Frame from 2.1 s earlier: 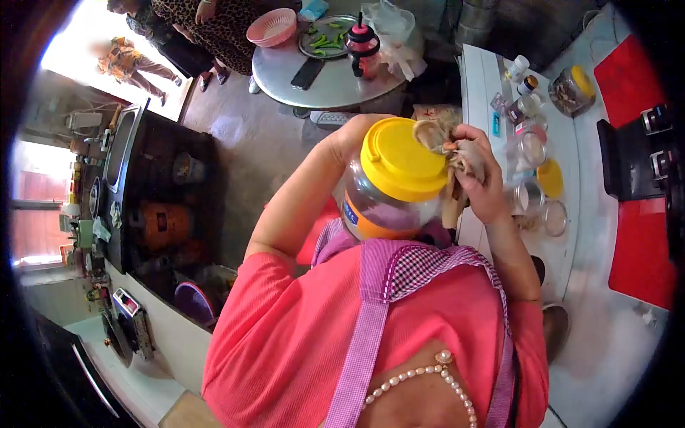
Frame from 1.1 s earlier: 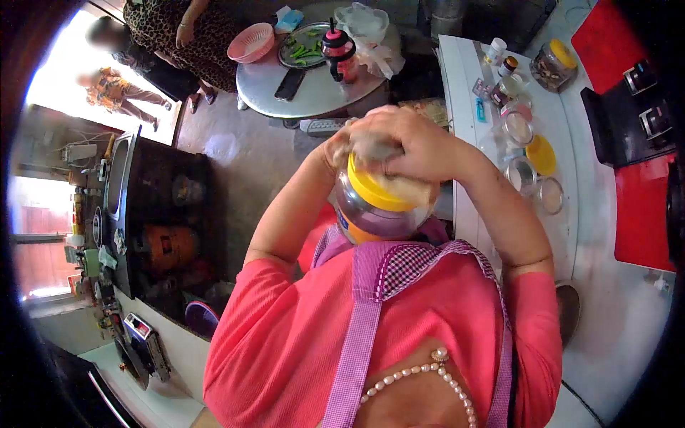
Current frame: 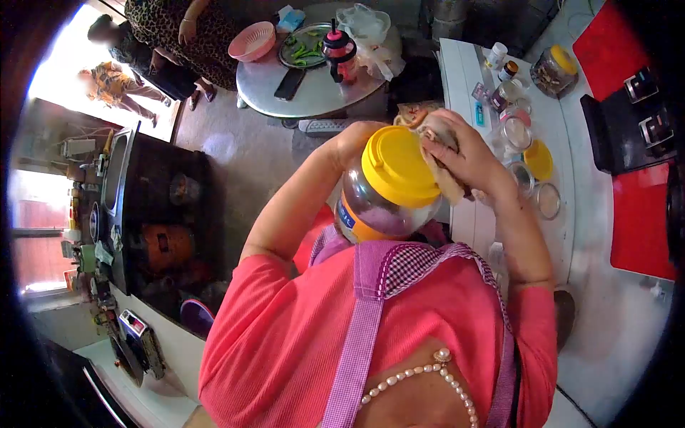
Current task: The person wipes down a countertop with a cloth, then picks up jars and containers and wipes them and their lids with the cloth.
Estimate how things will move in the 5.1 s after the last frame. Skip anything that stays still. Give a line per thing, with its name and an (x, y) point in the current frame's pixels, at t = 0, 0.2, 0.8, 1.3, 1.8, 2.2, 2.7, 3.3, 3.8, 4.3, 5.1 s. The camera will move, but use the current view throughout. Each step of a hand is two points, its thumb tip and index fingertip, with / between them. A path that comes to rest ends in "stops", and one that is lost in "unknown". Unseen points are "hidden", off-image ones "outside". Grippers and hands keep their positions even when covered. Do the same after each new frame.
large clear jar with yellow lid and orange-blue label: (390, 186) (388, 183) (399, 181) (397, 182) (398, 182) (385, 196) (427, 206) (375, 126) (426, 26) (551, 67) (567, 111)
beige cleaning cloth: (439, 144) (452, 163) (457, 129) (451, 140) (448, 146) (440, 165) (476, 162) (422, 129) (477, 64) (557, 191) (538, 263)
left hand: (391, 127)/(408, 134) (389, 126)/(406, 133) (409, 126)/(422, 130) (408, 127)/(424, 137) (403, 140)/(412, 140) (402, 125)/(410, 126) (440, 219)/(473, 147) (394, 134)/(433, 87) (439, 29)/outside (561, 65)/(556, 40) (574, 104)/(585, 90)
right hand: (425, 148)/(428, 120) (438, 153)/(442, 131) (456, 111)/(440, 107) (442, 145)/(436, 112) (435, 131)/(432, 120) (428, 189)/(422, 146) (495, 152)/(459, 150) (418, 95)/(405, 106) (508, 57)/(485, 48) (591, 227)/(590, 191) (566, 298)/(566, 272)

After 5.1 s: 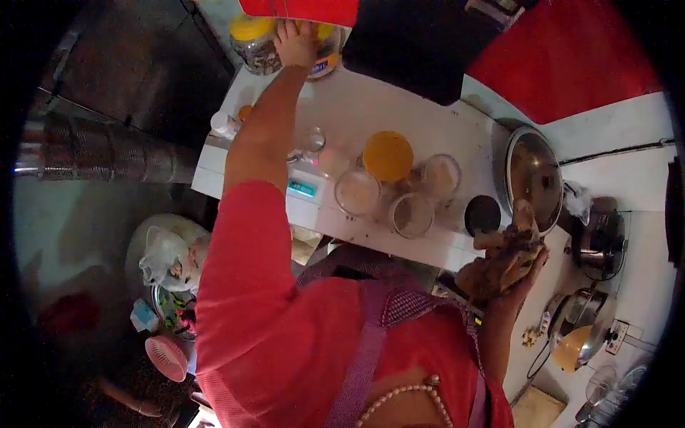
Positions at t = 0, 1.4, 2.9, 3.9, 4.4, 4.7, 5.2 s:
beige cleaning cloth: (503, 259) (476, 226) (485, 218) (488, 219) (488, 217) (488, 209) (491, 221)
small clear jar with black lid: (481, 216) (462, 227) (480, 234) hidden hidden (480, 227) (476, 214)
left hand: (319, 41)/(308, 15) (470, 230)/(467, 199) (485, 243)/(478, 198) (486, 242)/(474, 196) (483, 247)/(475, 197) (487, 242)/(469, 191) (471, 231)/(469, 188)
right hand: (547, 252)/(527, 227) (473, 236)/(477, 207) (476, 225)/(481, 196) (477, 228)/(483, 196) (478, 226)/(484, 199) (479, 213)/(482, 194) (483, 238)/(491, 214)

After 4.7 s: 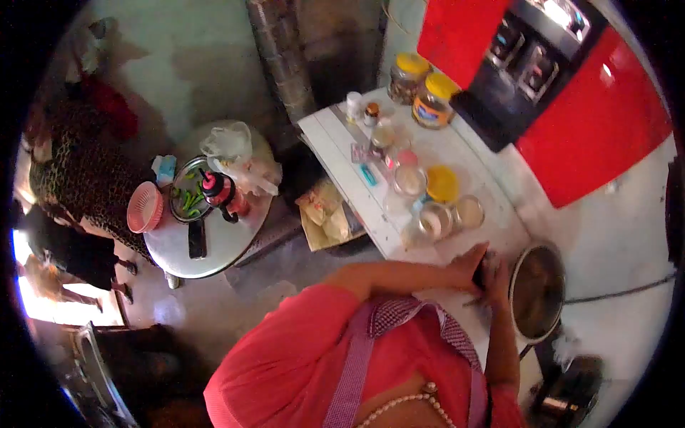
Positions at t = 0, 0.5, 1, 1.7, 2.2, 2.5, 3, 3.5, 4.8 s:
beige cleaning cloth: (491, 267) (490, 272) (495, 267) (478, 273) (477, 268) (466, 281) (487, 265) (473, 271) (478, 275)
small clear jar with black lid: (478, 275) (479, 263) (489, 273) (453, 281) (448, 280) (438, 288) (461, 290) (459, 304) (464, 298)
left hand: (478, 293)/(483, 242) (469, 280)/(485, 240) (478, 286)/(502, 244) (452, 302)/(441, 258) (454, 293)/(430, 277) (445, 288)/(438, 278) (444, 308)/(461, 279) (441, 321)/(455, 327) (454, 320)/(464, 278)
right hand: (483, 263)/(492, 255) (478, 281)/(492, 267) (513, 256)/(502, 252) (471, 280)/(478, 266) (465, 284)/(478, 267) (455, 296)/(467, 279) (482, 275)/(485, 264) (475, 275)/(476, 267) (478, 279)/(481, 269)

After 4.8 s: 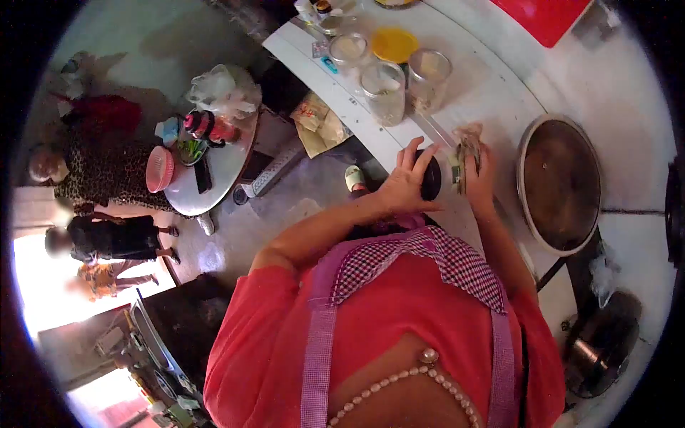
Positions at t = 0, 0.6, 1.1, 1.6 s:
beige cleaning cloth: (468, 148) (439, 162) (469, 159) (472, 188)
small clear jar with black lid: (442, 174) (427, 180) (434, 178) (437, 176)
left hand: (435, 205)/(434, 145) (423, 202)/(439, 159) (417, 199)/(444, 182) (413, 204)/(434, 173)
right hand: (467, 153)/(473, 141) (442, 173)/(449, 148) (466, 146)/(465, 142) (478, 172)/(479, 167)

